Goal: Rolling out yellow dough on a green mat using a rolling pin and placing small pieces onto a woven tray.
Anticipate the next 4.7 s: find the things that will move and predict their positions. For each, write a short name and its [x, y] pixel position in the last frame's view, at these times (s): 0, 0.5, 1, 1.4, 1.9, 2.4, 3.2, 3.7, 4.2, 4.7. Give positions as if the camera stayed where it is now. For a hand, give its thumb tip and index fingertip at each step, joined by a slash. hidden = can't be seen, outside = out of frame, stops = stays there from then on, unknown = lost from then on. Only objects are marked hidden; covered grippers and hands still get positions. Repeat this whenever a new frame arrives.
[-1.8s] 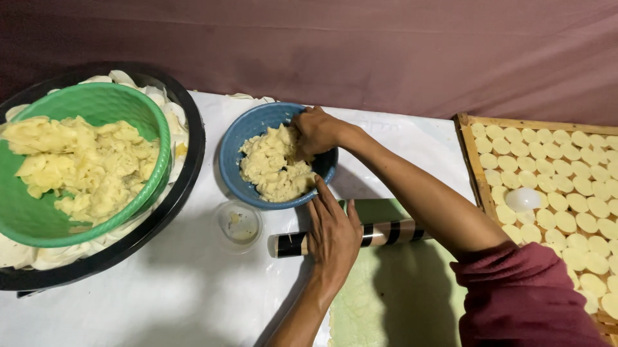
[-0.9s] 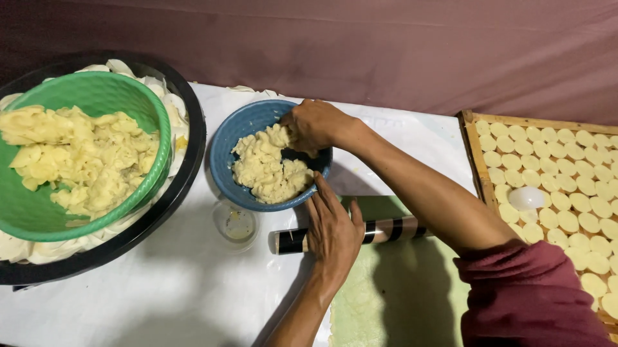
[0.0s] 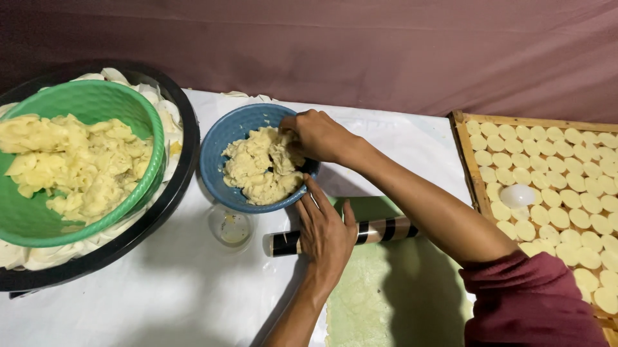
black-striped wooden rolling pin: [346, 235] [346, 235] [346, 235] [354, 249] [355, 280] [350, 287] [370, 232] [363, 223] [359, 213] [358, 215]
small piece of yellow dough: hidden hidden [317, 145] [368, 162] [402, 222] [397, 228] stops
left hand: [344, 202]/[306, 174] [343, 202]/[304, 174] [343, 203]/[303, 175] [375, 257]/[358, 226] [354, 283]/[366, 264] [358, 296]/[363, 275] [381, 238]/[384, 214] [390, 214]/[373, 189] [380, 194]/[363, 171] [375, 194]/[362, 168]
right hand: [293, 145]/[286, 136] [300, 148]/[302, 142] [326, 142]/[322, 139] [376, 165]/[371, 159] [415, 226]/[395, 216] [405, 229]/[401, 226] [414, 222]/[409, 198] [409, 202]/[403, 177] [399, 182]/[396, 162] [399, 181]/[399, 157]

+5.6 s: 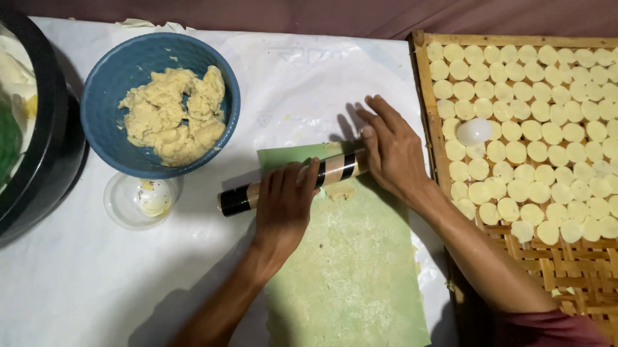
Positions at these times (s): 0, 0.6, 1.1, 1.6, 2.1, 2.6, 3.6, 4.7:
black-striped wooden rolling pin: [304, 178] [294, 141] [287, 117] [296, 131] [276, 163] [311, 193] [313, 182] [308, 160]
small piece of yellow dough: [340, 191] [340, 191] [340, 191] [340, 191] [322, 187] hidden hidden hidden
left hand: [318, 185]/[317, 159] [318, 132]/[281, 101] [302, 121]/[274, 112] [321, 147]/[284, 126] [296, 179]/[266, 156] [317, 209]/[310, 175] [331, 186]/[321, 153] [317, 133]/[295, 99]
right hand: [366, 129]/[359, 114] [328, 89]/[333, 69] [344, 120]/[346, 104] [319, 126]/[323, 116] [323, 193]/[325, 188] [403, 191]/[394, 184] [357, 170]/[358, 134] [343, 107]/[352, 76]

